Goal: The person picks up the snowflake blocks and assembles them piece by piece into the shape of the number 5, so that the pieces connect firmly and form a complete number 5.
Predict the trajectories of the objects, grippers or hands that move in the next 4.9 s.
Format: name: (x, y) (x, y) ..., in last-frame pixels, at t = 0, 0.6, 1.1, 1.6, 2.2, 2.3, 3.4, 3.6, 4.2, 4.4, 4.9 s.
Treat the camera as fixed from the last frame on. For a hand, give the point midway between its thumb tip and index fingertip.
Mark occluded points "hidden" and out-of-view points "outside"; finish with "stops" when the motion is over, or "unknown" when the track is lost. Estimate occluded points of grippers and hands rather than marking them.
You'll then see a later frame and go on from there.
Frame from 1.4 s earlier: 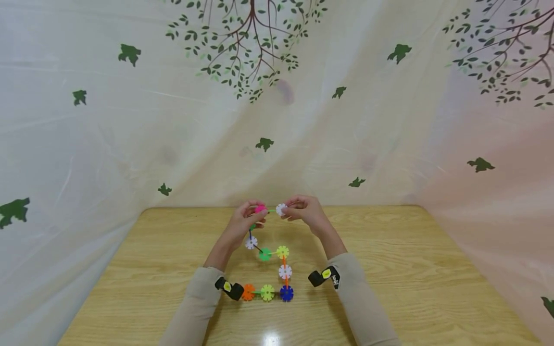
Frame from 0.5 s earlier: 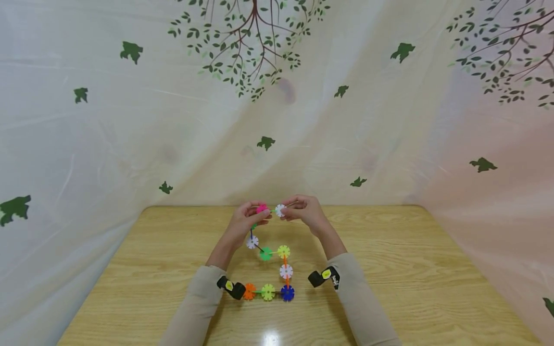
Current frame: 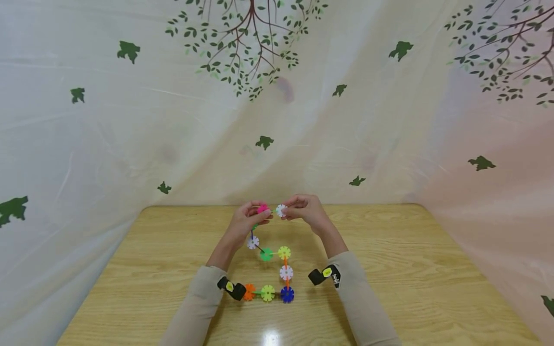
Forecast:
multicolored snowflake block chain: (267, 256) (269, 255) (268, 256) (269, 256) (280, 246) (281, 244) (287, 238) (286, 239) (287, 244) stops
white snowflake block: (281, 210) (281, 211) (282, 212) (281, 211) (296, 204) (296, 203) (309, 202) (315, 207) (326, 227) (328, 232) (331, 246)
left hand: (270, 209) (270, 210) (270, 210) (271, 210) (262, 229) (262, 233) (262, 260) (256, 256) (252, 245) (254, 240) (255, 230)
right hand: (284, 208) (283, 209) (283, 209) (282, 208) (296, 201) (297, 200) (311, 199) (317, 204) (329, 225) (330, 231) (334, 247)

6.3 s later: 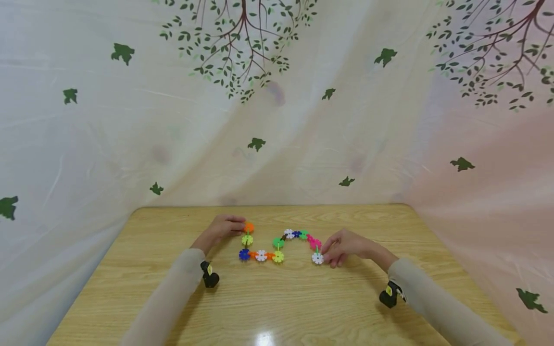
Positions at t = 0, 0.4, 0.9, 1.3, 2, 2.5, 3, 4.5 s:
white snowflake block: (318, 258) (317, 258) (317, 258) (316, 260) (306, 276) (292, 284) (279, 285) (261, 281)
left hand: (246, 223) (237, 231) (240, 247) (244, 249) (247, 235) (253, 229) (255, 225) (258, 221)
right hand: (324, 256) (322, 234) (308, 230) (307, 234) (312, 248) (312, 259) (307, 267) (294, 271)

